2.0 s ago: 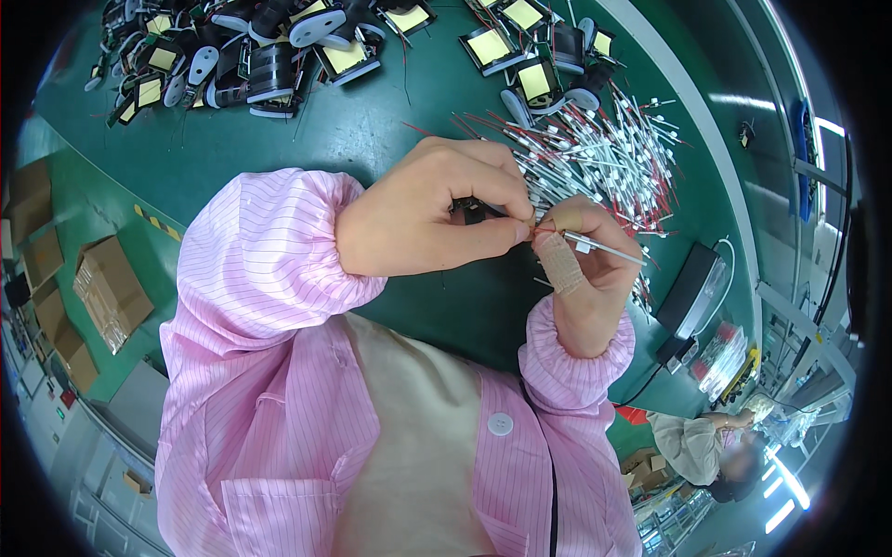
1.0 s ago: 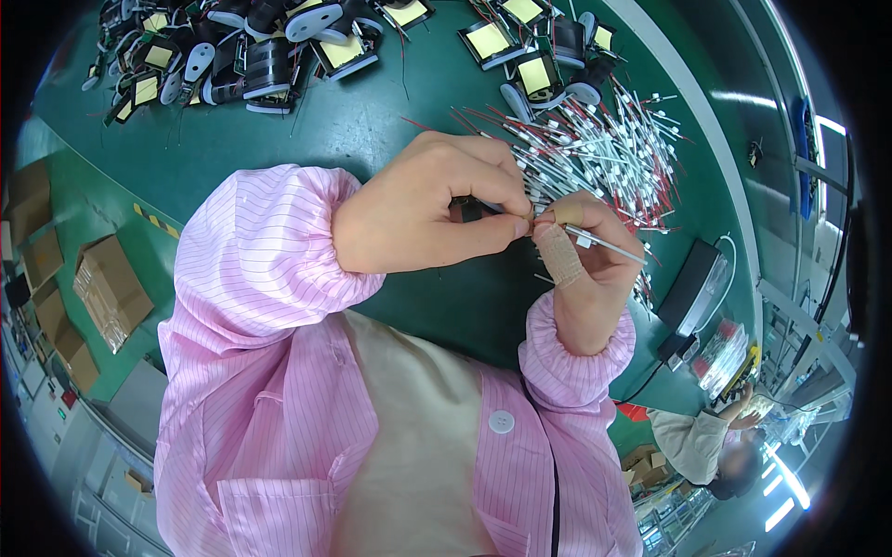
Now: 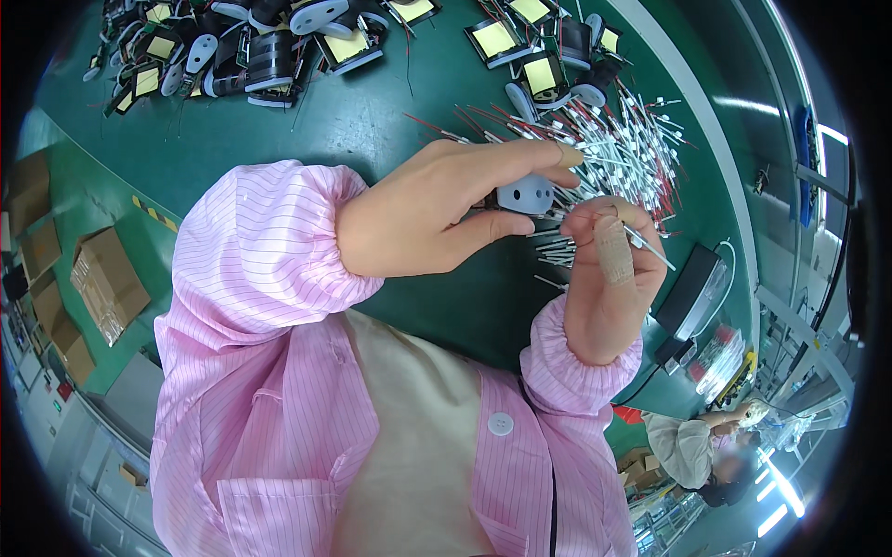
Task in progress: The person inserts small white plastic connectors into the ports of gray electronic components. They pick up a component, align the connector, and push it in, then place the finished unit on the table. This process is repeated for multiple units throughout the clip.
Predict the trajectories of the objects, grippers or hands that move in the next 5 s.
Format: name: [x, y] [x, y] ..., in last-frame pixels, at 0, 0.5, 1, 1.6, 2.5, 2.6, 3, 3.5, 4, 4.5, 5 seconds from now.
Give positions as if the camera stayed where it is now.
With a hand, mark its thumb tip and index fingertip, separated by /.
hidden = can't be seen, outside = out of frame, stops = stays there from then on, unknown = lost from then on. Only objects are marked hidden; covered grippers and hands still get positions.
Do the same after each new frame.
black component with gray end cap: [519, 195] [529, 217] [531, 222] [532, 229] [511, 223] [513, 221] [519, 207] [525, 206] [514, 201] [660, 150] [732, 105]
white connector with red wires: [636, 238] [628, 277] [619, 284] [606, 280] [578, 235] [578, 234] [566, 219] [562, 234] [555, 223] [667, 175] [742, 142]
left hand: [520, 225]/[580, 158] [521, 239]/[561, 202] [521, 238]/[558, 211] [522, 244]/[563, 217] [517, 276]/[556, 205] [519, 271]/[564, 200] [508, 256]/[559, 179] [518, 237]/[544, 206] [518, 239]/[530, 204] [344, 32]/outside [298, 32]/outside
right hand: [598, 221]/[599, 210] [567, 247]/[584, 235] [568, 252]/[579, 245] [547, 250]/[574, 239] [573, 251]/[589, 234] [575, 249]/[592, 226] [566, 239]/[567, 218] [555, 251]/[562, 230] [549, 233]/[558, 222] [690, 194]/[660, 192] [545, 241]/[545, 221]

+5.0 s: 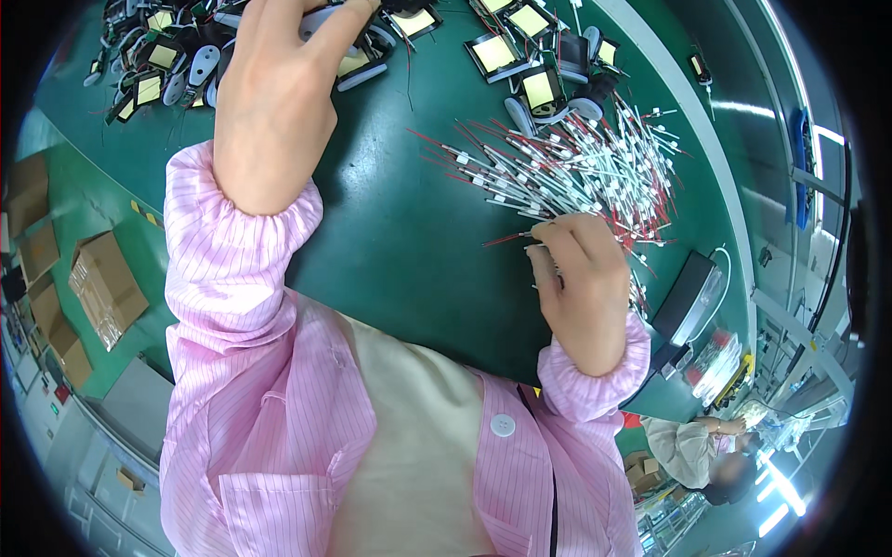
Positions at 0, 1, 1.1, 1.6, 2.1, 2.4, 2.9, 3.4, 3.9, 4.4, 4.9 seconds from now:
black component with gray end cap: [321, 21] [452, 158] [464, 159] [492, 226] [479, 229] [480, 236] [489, 233] [491, 239] [516, 209] [515, 216] [526, 237]
white connector with red wires: [535, 233] [523, 232] [535, 235] [537, 245] [539, 258] [530, 263] [594, 267] [603, 271] [649, 263] [644, 261] [634, 285]
left hand: [302, 45]/outside [450, 171]/[469, 127] [459, 174]/[484, 133] [526, 260]/[526, 254] [513, 259]/[500, 254] [504, 267]/[501, 261] [517, 263]/[519, 258] [519, 266]/[517, 259] [523, 234]/[578, 176] [516, 250]/[540, 203] [536, 264]/[550, 216]
right hand: [542, 251]/[542, 232] [538, 239]/[533, 227] [544, 238]/[545, 230] [532, 273]/[548, 261] [530, 264]/[547, 243] [534, 274]/[550, 254] [525, 301]/[547, 254] [542, 267]/[558, 261] [602, 256]/[611, 246] [586, 243]/[596, 234] [583, 252]/[586, 250]

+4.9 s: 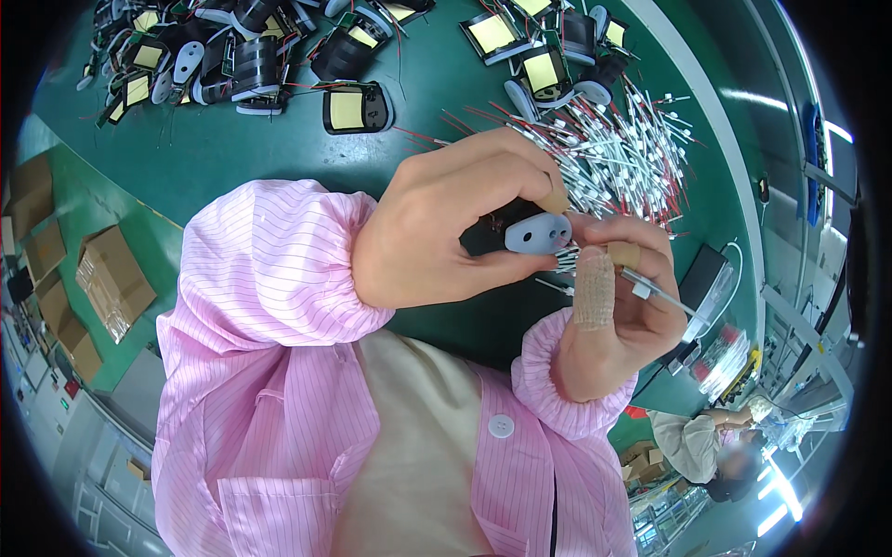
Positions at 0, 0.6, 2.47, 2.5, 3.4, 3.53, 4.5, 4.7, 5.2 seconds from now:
black component with gray end cap: [527, 233] [527, 241] [523, 250] [523, 250] [522, 237] [522, 234] [526, 238] [531, 219] [522, 219]
white connector with red wires: [643, 287] [639, 297] [631, 310] [630, 310] [582, 265] [574, 252] [564, 256] [558, 234] [554, 231]
left hand: [538, 261]/[552, 210] [536, 262]/[558, 213] [536, 274]/[569, 225] [536, 274]/[569, 224] [534, 262]/[565, 210] [535, 261]/[576, 199] [520, 258]/[550, 232] [522, 246]/[544, 205] [516, 244]/[540, 195]
right hand: [588, 249]/[591, 247] [568, 256]/[588, 251] [566, 262]/[590, 255] [566, 262]/[591, 257] [587, 278]/[598, 253] [581, 264]/[592, 241] [560, 261]/[572, 244] [558, 239]/[570, 228] [553, 237]/[558, 225]

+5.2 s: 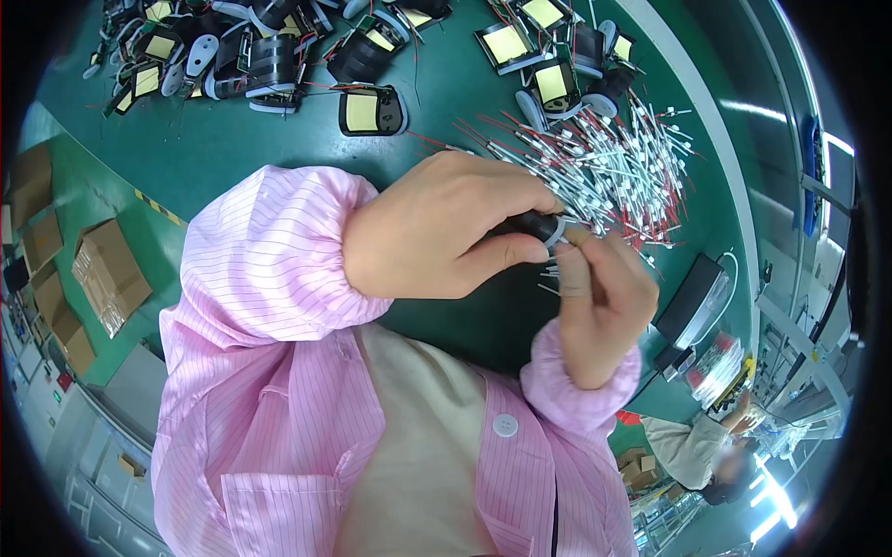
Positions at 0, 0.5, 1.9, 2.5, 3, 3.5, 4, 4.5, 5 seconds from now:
black component with gray end cap: [538, 227] [745, 87] stops
white connector with red wires: [563, 240] [785, 144] [785, 144] [785, 144] [785, 144] [785, 144] [785, 144] [785, 144] hidden
black component with gray end cap: [371, 111] [374, 113] [492, 232] [495, 220] [507, 255] [506, 255] [496, 191] [515, 190] [569, 245]
white connector with red wires: hidden hidden [555, 242] [621, 264] [627, 284] [623, 281] [657, 276] [663, 273] [651, 301]
left hand: [527, 251]/[552, 204] [381, 152]/[415, 105] [519, 259]/[528, 254] [516, 242]/[531, 248] [532, 268]/[544, 261] [535, 263]/[542, 259] [515, 223]/[544, 183] [533, 198]/[549, 169] [549, 263]/[588, 218]
right hand: [560, 245]/[566, 234] [691, 169]/[705, 143] [547, 271]/[570, 256] [599, 268]/[647, 225] [554, 287]/[575, 268] [557, 278]/[571, 268] [608, 251]/[622, 250] [623, 250]/[630, 247] [597, 272]/[611, 262]

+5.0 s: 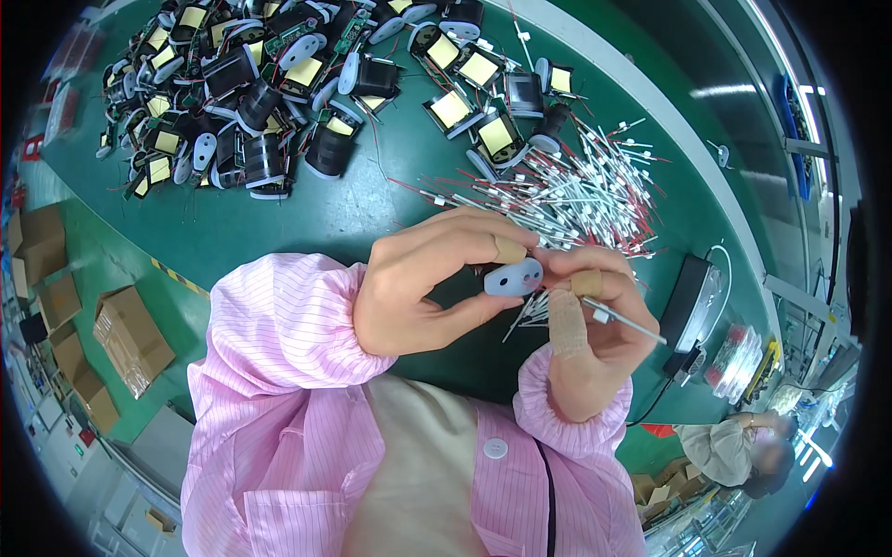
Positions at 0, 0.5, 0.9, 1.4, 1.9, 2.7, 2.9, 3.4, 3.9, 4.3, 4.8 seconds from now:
black component with gray end cap: [507, 278] [507, 293] [509, 297] [506, 299] [491, 292] [481, 272] [481, 277] [492, 276] [653, 126] [630, 62] [630, 62]
white connector with red wires: [602, 312] [596, 350] [584, 352] [577, 352] [545, 303] [527, 273] [521, 285] [519, 284] [581, 146] [610, 58] [610, 58]
black component with gray end cap: [330, 149] [330, 149] [330, 149] [330, 149] [330, 149] [330, 149] [330, 149] [330, 149] [329, 154] [329, 157] [337, 202]
white connector with red wires: hidden hidden hidden hidden hidden hidden hidden hidden [440, 245] [440, 245] [515, 254]
black component with gray end cap and yellow pad: [341, 124] [341, 124] [341, 124] [341, 124] [341, 124] [341, 124] [341, 124] [341, 124] [341, 124] [351, 138] [365, 165]
left hand: [505, 296]/[523, 253] [509, 314]/[524, 268] [509, 316]/[524, 273] [510, 317]/[526, 274] [502, 315]/[515, 265] [491, 313]/[518, 246] [478, 304]/[507, 259] [484, 291]/[520, 258] [347, 174]/[321, 133] [318, 174]/[321, 131] [354, 201]/[352, 158]
right hand: [547, 297]/[556, 285] [551, 316]/[564, 308] [542, 317]/[563, 303] [541, 314]/[558, 301] [533, 332]/[555, 298] [532, 283]/[539, 268] [524, 299]/[535, 282] [518, 292]/[532, 279] [687, 168]/[648, 163] [483, 269]/[489, 237] [509, 264]/[519, 248]

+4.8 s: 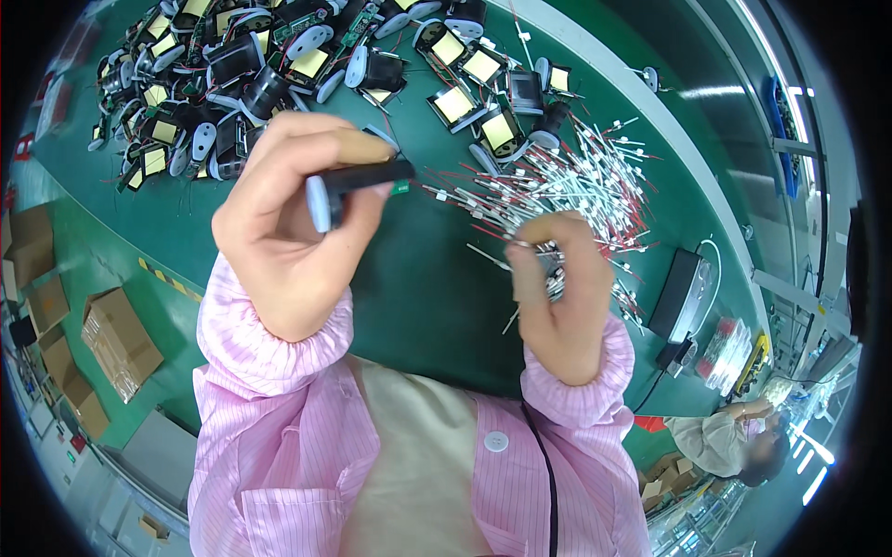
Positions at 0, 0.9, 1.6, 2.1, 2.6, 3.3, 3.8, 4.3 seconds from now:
black component with gray end cap: [351, 188] [445, 256] [461, 229] [472, 229] [482, 224] [493, 247] stops
white connector with red wires: [523, 244] [505, 262] [566, 266] [573, 284] [608, 280] [594, 294] [581, 298] [562, 296]
left hand: [366, 189]/[370, 144] [493, 271]/[480, 269] [474, 267]/[479, 274] [485, 273]/[486, 274] [484, 251]/[507, 192] [488, 269]/[510, 217] stops
right hand: [514, 255]/[526, 239] [509, 281]/[520, 265] [516, 294]/[536, 253] [507, 284]/[521, 271] [542, 269]/[557, 258] [526, 279]/[544, 264] [521, 273]/[543, 261] [520, 269]/[533, 260]

